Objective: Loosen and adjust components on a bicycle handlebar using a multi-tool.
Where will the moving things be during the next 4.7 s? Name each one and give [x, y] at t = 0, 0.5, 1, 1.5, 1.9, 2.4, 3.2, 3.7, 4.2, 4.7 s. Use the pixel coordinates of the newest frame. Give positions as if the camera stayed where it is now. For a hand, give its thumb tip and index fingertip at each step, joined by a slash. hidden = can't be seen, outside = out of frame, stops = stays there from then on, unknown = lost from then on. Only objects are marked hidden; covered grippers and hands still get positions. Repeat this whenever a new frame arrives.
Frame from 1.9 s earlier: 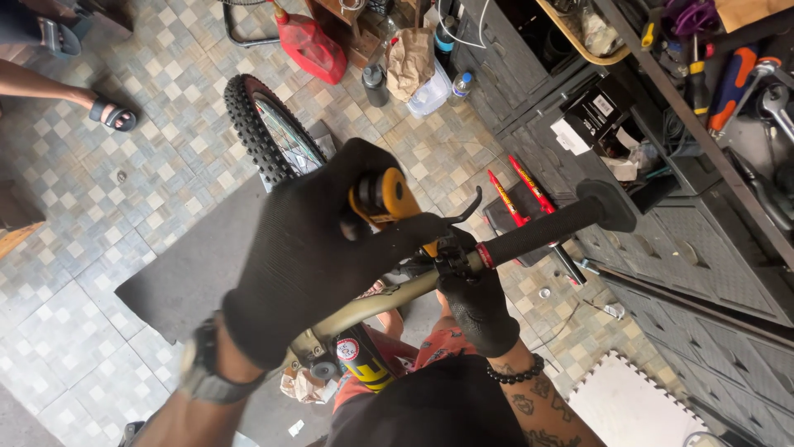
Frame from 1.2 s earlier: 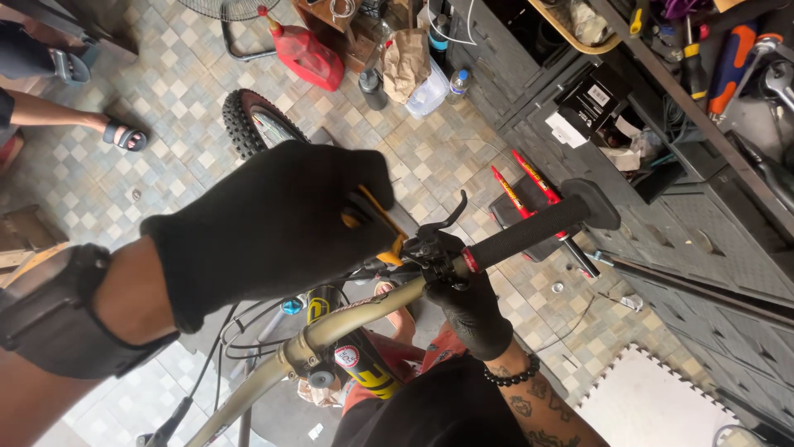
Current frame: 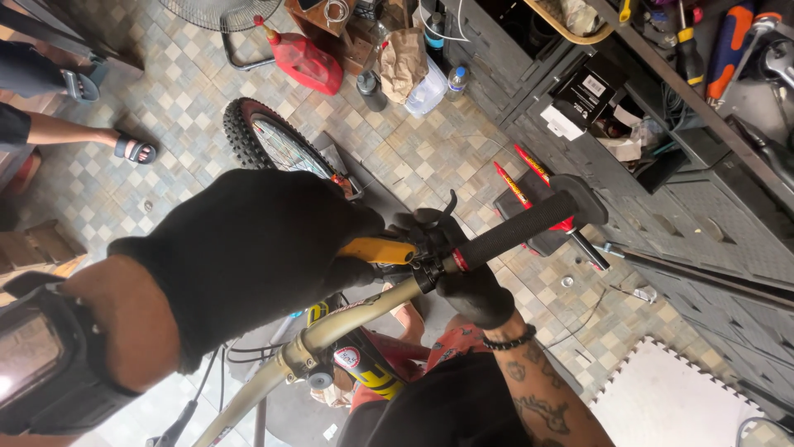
yellow folding multi-tool: [375, 251] [377, 247] [386, 256] [366, 195] [379, 198] [367, 206] [329, 204] [350, 221] [349, 202] [335, 169]
thin silver hex key: hidden hidden hidden hidden hidden hidden [363, 152] [697, 248] [503, 270] [418, 280]
mountain bike with olive handlebar: [305, 355] [305, 355] [305, 355] [305, 355] [305, 355] [305, 355] [305, 355] [305, 355] [305, 355] [287, 337]
left hand: [349, 277]/[343, 238] [359, 271]/[379, 228] [374, 235]/[357, 214] [413, 192]/[375, 138] [410, 238]/[406, 151] [413, 217]/[343, 133] [363, 199]/[320, 152] [345, 179]/[360, 185] [323, 151]/[346, 148] [345, 120]/[346, 131]
right hand: [440, 296]/[418, 206] [432, 268]/[425, 227] [434, 269]/[419, 222] [497, 275]/[484, 259] [475, 195]/[455, 180] [377, 216]/[349, 163] [385, 131]/[381, 121] [784, 276]/[736, 266] [512, 255]/[501, 248] [405, 238]/[402, 224]

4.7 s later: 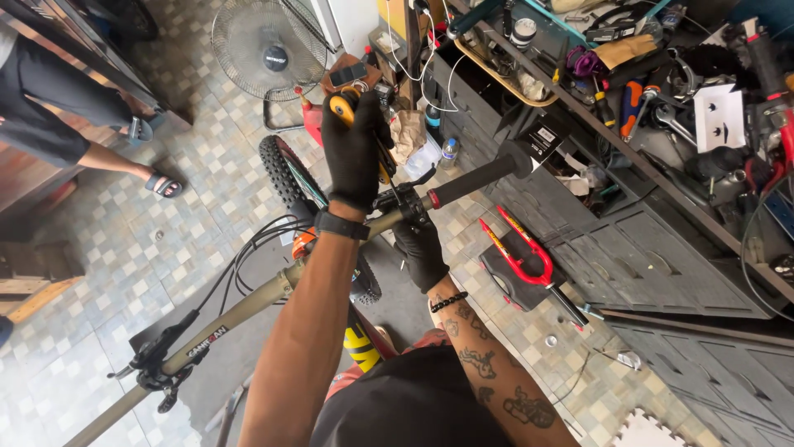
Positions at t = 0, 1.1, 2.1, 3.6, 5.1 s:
yellow folding multi-tool: [360, 128] [359, 118] [374, 129] [689, 145] [616, 149]
thin silver hex key: [403, 263] [408, 271] hidden hidden [425, 238]
left hand: [371, 96]/[370, 106] [382, 104]/[370, 107] [348, 72]/[370, 96] [431, 231]/[420, 191] [413, 235]/[408, 196]
right hand: [396, 223]/[395, 218] [403, 232]/[402, 216] [411, 243]/[411, 242] [673, 155]/[687, 168] [426, 243]/[429, 233]

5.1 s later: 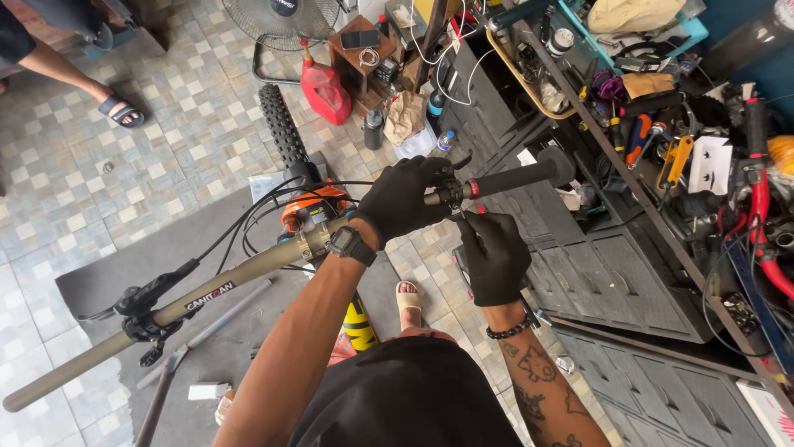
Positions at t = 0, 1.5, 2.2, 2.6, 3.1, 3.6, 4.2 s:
thin silver hex key: [462, 217] [444, 222] hidden hidden hidden [157, 364] [145, 368]
mountain bike with olive handlebar: [314, 243] [314, 244] [331, 242] [314, 250] [314, 250] [305, 252] [303, 247]
left hand: [445, 213]/[448, 172] [413, 229]/[397, 215] [368, 245]/[363, 242] [333, 296]/[331, 290] [237, 380]/[207, 369] [180, 379]/[165, 375] [154, 377]/[152, 378]
right hand: [462, 222]/[467, 213] [472, 217]/[462, 219] [476, 206]/[461, 192] [459, 223]/[440, 227] [230, 367]/[217, 347] [281, 298]/[272, 283] [288, 289]/[278, 274]

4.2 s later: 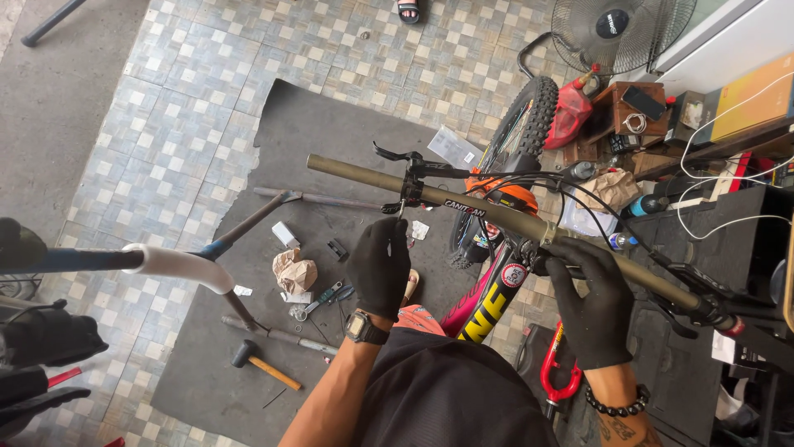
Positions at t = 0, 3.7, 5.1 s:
mountain bike with olive handlebar: [555, 238] [587, 241] [587, 241]
right hand: [549, 265]/[554, 248] outside [645, 342]/[662, 304]

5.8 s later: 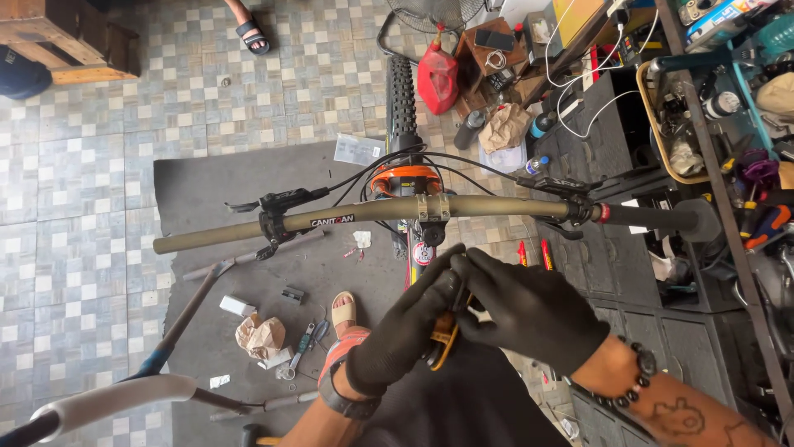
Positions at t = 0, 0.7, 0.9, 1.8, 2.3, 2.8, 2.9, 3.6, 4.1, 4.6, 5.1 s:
yellow folding multi-tool: [448, 323] [423, 355] [407, 385] [322, 304] [319, 296] [329, 311] [327, 297] [318, 255] [321, 254] [315, 253] [308, 266]
left hand: [450, 281]/[462, 252] [426, 316]/[454, 294] [423, 356]/[453, 341] [302, 293]/[324, 274] [301, 288]/[322, 277] [322, 302]/[341, 287] [322, 292]/[335, 279] [331, 258]/[321, 244] [335, 258]/[324, 244] [325, 256]/[316, 242] [328, 269]/[295, 255]
right hand: [465, 321]/[463, 257] [462, 331]/[452, 306] [464, 365]/[459, 344] [324, 275]/[312, 261] [330, 294]/[309, 253] [329, 259]/[331, 264] [327, 245]/[330, 254] [324, 222]/[319, 228] [323, 222]/[319, 230] [320, 224]/[315, 230] [322, 232]/[318, 230]

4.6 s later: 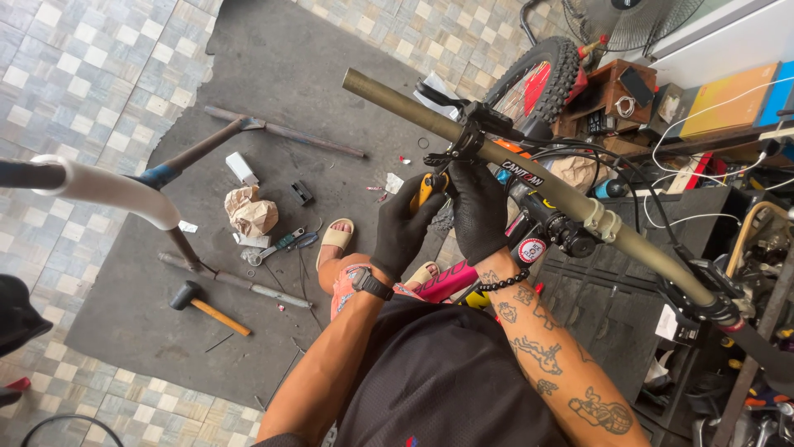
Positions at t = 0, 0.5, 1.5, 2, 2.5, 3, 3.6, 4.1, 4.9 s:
yellow folding multi-tool: [429, 189] [419, 198] [409, 214] [382, 197] [451, 207] [465, 191] [434, 203] [439, 205] [438, 242]
mountain bike with olive handlebar: [602, 223] [608, 231] [609, 234] [629, 233] [592, 235] [503, 135] [650, 269] [661, 263] [635, 258]
left hand: [440, 198]/[435, 178] [437, 213]/[414, 179] [397, 199]/[429, 195] [382, 182]/[397, 182] [357, 181]/[359, 177] [304, 148]/[306, 145] [460, 187]/[464, 191] [465, 189]/[467, 187] [446, 223]/[451, 229]
right hand: [457, 165]/[444, 166] [451, 173]/[442, 167] [469, 174]/[491, 149] [461, 167]/[480, 143] [489, 199]/[501, 157] [432, 217]/[431, 198] [474, 180]/[483, 154] [474, 176]/[485, 158] [469, 163]/[479, 137]

